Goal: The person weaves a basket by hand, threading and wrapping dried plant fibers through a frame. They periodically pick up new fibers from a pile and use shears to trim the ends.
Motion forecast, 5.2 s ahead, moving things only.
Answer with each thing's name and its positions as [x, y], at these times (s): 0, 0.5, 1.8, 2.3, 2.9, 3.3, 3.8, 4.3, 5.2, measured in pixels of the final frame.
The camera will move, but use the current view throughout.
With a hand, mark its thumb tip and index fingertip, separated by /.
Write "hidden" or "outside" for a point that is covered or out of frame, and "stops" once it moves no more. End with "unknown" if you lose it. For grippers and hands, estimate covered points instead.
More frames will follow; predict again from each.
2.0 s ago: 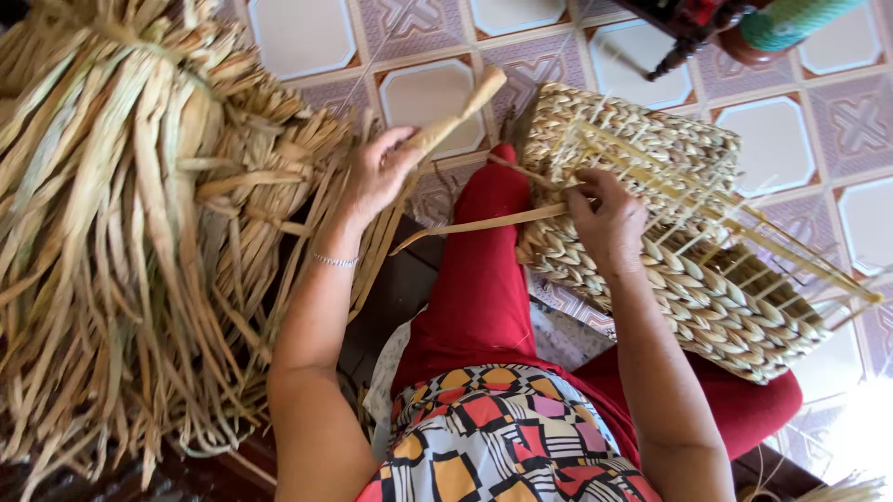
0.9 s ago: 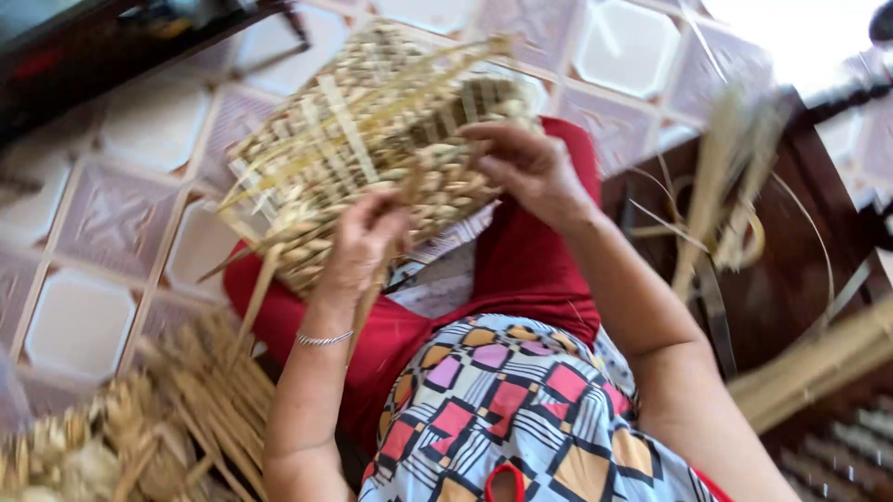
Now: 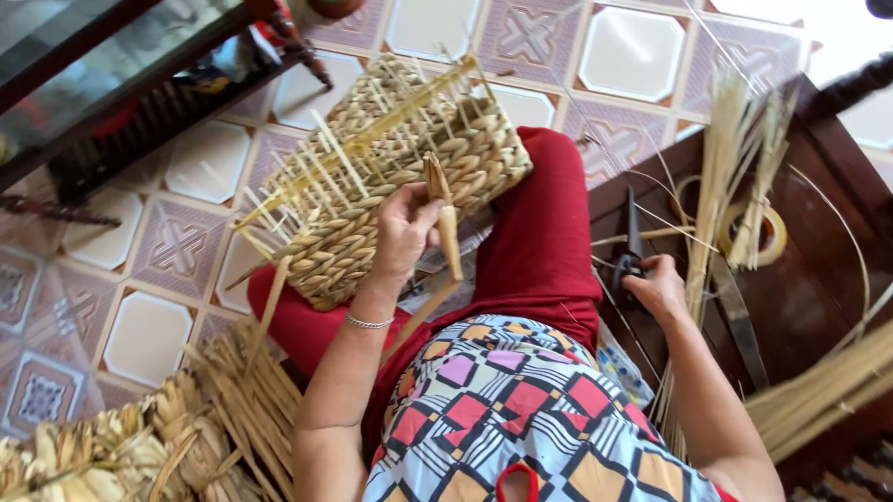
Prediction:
wide dried fiber strand: [451, 254] [488, 250] [467, 241] [403, 243] [431, 241] [353, 245] [430, 266] [327, 270] [420, 263]
black shears: [632, 251] [554, 242] [592, 220] [621, 246] [541, 281] stops
left hand: [440, 202]/[439, 192] [449, 208]/[459, 202] [425, 179]/[435, 184] [418, 197]/[419, 168] [440, 234]/[417, 177] [363, 245]/[362, 223] [415, 284]/[411, 286] [364, 255]/[365, 234] [429, 279]/[423, 233]
right hand: [627, 279]/[650, 263] [551, 273]/[567, 211] [581, 229]/[594, 203] [614, 270]/[638, 247] [477, 231]/[441, 201] [449, 242]/[428, 218] [451, 222]/[449, 221] [447, 265]/[454, 268] [439, 249]/[438, 247]

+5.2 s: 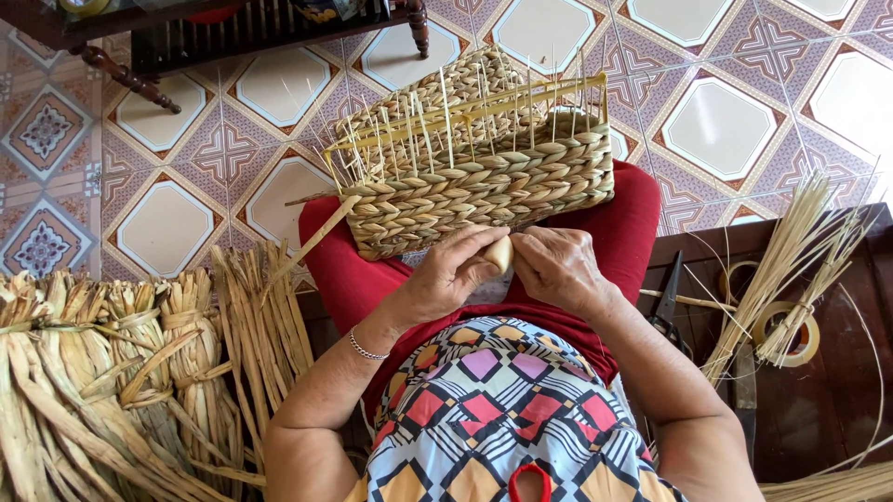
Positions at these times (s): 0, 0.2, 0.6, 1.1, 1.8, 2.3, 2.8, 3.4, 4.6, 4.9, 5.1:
wide dried fiber strand: [494, 255] [497, 251] [492, 243] [448, 233] [496, 249] [463, 231] [496, 249] [487, 239] [458, 231] [464, 230] [481, 244]
left hand: [501, 273]/[507, 228] [505, 262]/[504, 232] [501, 246]/[499, 233] [442, 240]/[447, 222] [479, 263]/[476, 269] [456, 233]/[456, 217] [494, 272]/[497, 230] [491, 239]/[496, 227] [439, 234]/[438, 212] [441, 229]/[440, 220] [466, 263]/[467, 266]
right hand: [515, 249]/[517, 246] [512, 249]/[516, 245] [510, 247]/[509, 245] [533, 241]/[530, 183] [523, 221]/[528, 217] [513, 246]/[517, 243] [510, 236]/[509, 227] [505, 232]/[506, 230] [514, 235]/[509, 220] [514, 232]/[512, 224] [509, 225]/[505, 217]

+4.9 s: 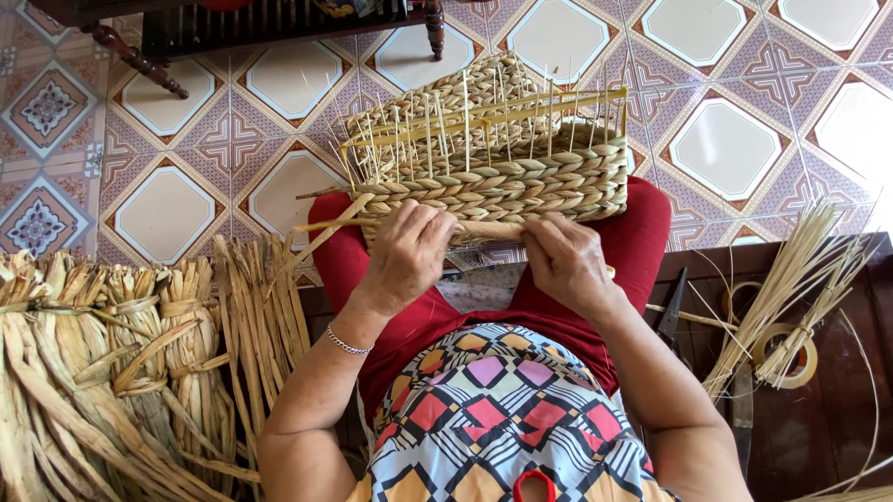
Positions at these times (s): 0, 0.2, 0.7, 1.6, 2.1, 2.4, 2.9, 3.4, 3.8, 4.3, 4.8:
partly woven basket on yellow frame: [488, 172] [488, 172] [488, 172] [488, 172] [488, 172] [488, 172] [488, 172] [488, 172] [488, 172] [488, 172] [445, 185]
wide dried fiber strand: [474, 229] [490, 244] [481, 239] [504, 245] [475, 241] [454, 236] [463, 256] [452, 271] [481, 256] [391, 230] [238, 245]
left hand: [451, 226]/[451, 217] [474, 262]/[474, 266] [460, 241]/[464, 227] [505, 255]/[505, 226] [464, 239]/[466, 220] [391, 230]/[387, 225] [485, 259]/[471, 213] [505, 242]/[506, 229] [496, 250]/[486, 255] [363, 264]/[349, 234] [319, 200]/[307, 201]
right hand: [525, 234]/[523, 226] [520, 227]/[516, 219] [513, 246]/[516, 238] [514, 241]/[516, 234] [501, 261]/[499, 232] [549, 247]/[546, 219] [537, 240]/[528, 222] [567, 196]/[560, 192] [562, 171]/[556, 176] [494, 174]/[494, 171] [374, 195]/[365, 184]

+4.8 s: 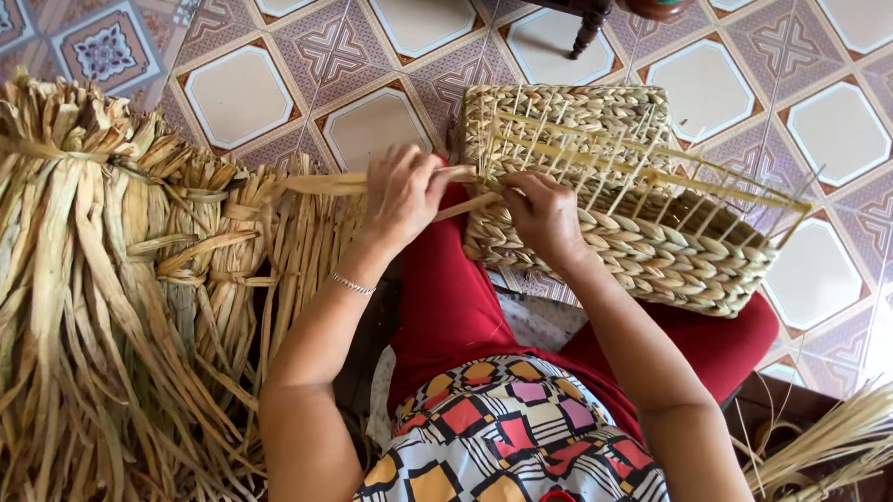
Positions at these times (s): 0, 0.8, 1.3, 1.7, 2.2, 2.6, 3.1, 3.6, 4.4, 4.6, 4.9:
partly woven basket on yellow frame: [625, 230] [617, 208] [619, 208] [623, 215] [598, 176] [649, 230] [669, 242] [676, 248] [678, 236] [661, 236] [665, 235]
wide dried fiber strand: [356, 183] [392, 162] [373, 164] [392, 168] [568, 110] [584, 239] [582, 288] [648, 304] [620, 331] [611, 327] [622, 325]
left hand: [446, 171]/[434, 167] [485, 195]/[480, 187] [456, 172]/[465, 173] [460, 163]/[460, 138] [463, 173]/[441, 129] [538, 273]/[512, 204] [511, 319]/[500, 284] [673, 280]/[683, 272] [624, 241]/[634, 233] [618, 243]/[614, 239] [655, 304]/[649, 264]
right hand: [508, 192]/[506, 177] [503, 179]/[505, 167] [504, 180]/[508, 166] [493, 182]/[501, 179] [753, 158]/[753, 140] [769, 245]/[775, 227] [748, 270]/[757, 249] [751, 272]/[751, 262] [710, 266]/[719, 257] [719, 252]/[722, 256] [724, 247]/[759, 228]

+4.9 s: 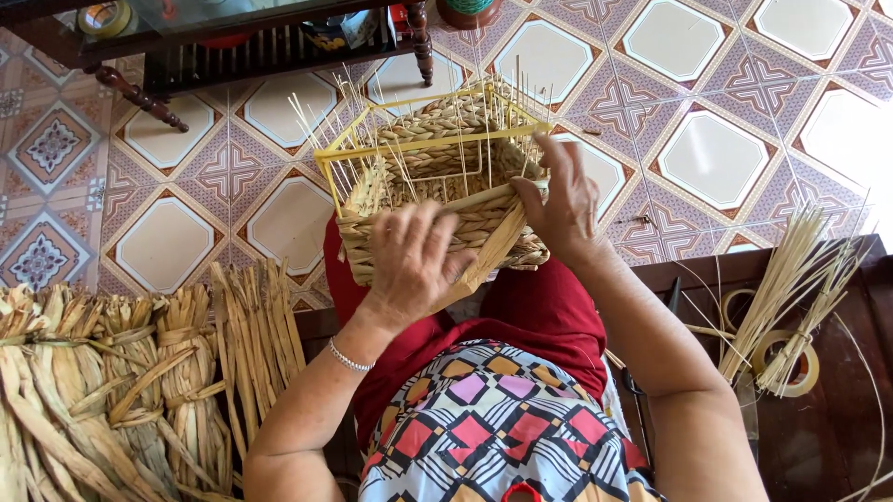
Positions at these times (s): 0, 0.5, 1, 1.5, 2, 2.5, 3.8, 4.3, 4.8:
wide dried fiber strand: [474, 275] [401, 209] [389, 156] [391, 182] [423, 208] [427, 223] [426, 267] stops
left hand: [475, 245]/[451, 216] [427, 184]/[428, 181] [476, 169]/[472, 128] [463, 217]/[487, 228] [416, 196]/[415, 199] [458, 259]/[436, 213] [410, 200]/[405, 199] [215, 260]/[211, 255] [246, 318]/[241, 316]
right hand: [514, 175]/[529, 148] [507, 214]/[495, 186] [519, 197]/[522, 191] [499, 190]/[497, 177] [494, 193]/[497, 194] [488, 176]/[499, 162] [467, 197]/[467, 190] [473, 186]/[471, 191] [485, 185]/[484, 183]

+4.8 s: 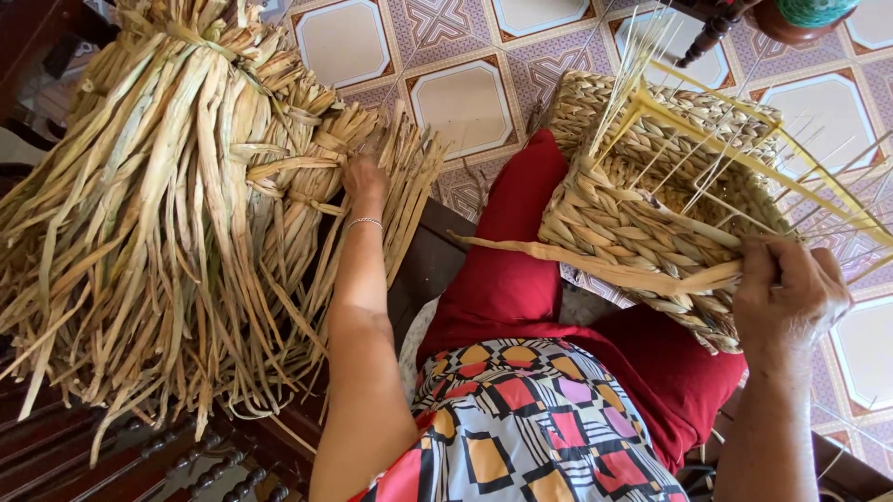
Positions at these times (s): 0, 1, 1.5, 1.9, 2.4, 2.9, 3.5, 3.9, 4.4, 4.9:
partly woven basket on yellow frame: [684, 216] [732, 225] [723, 232] [735, 230] [750, 238] [751, 228] [771, 222] [770, 224] [797, 208] [791, 208]
wide dried fiber strand: [607, 271] [660, 292] [697, 296] [626, 278] [575, 164] [665, 302] [706, 332] [697, 326] [739, 297] [662, 212]
long thin dried fiber strand: hidden [550, 194] [533, 202] [532, 213] [553, 221] [592, 242] stops
left hand: [375, 167]/[373, 162] [739, 259]/[748, 240] [732, 290]/[735, 270] [606, 275]/[621, 266] [540, 130]/[558, 119] [715, 278]/[742, 271] [718, 234]/[761, 244] [740, 204]/[737, 205] [699, 217]/[698, 223] [685, 119]/[713, 110]
right hand: [757, 254]/[758, 251] [760, 276]/[776, 278] [756, 270]/[768, 273] [755, 259]/[764, 248] [765, 280]/[767, 262] [743, 300]/[768, 289] [730, 301]/[770, 297] [723, 312]/[763, 302] [760, 302]/[816, 296] [769, 288]/[793, 255]

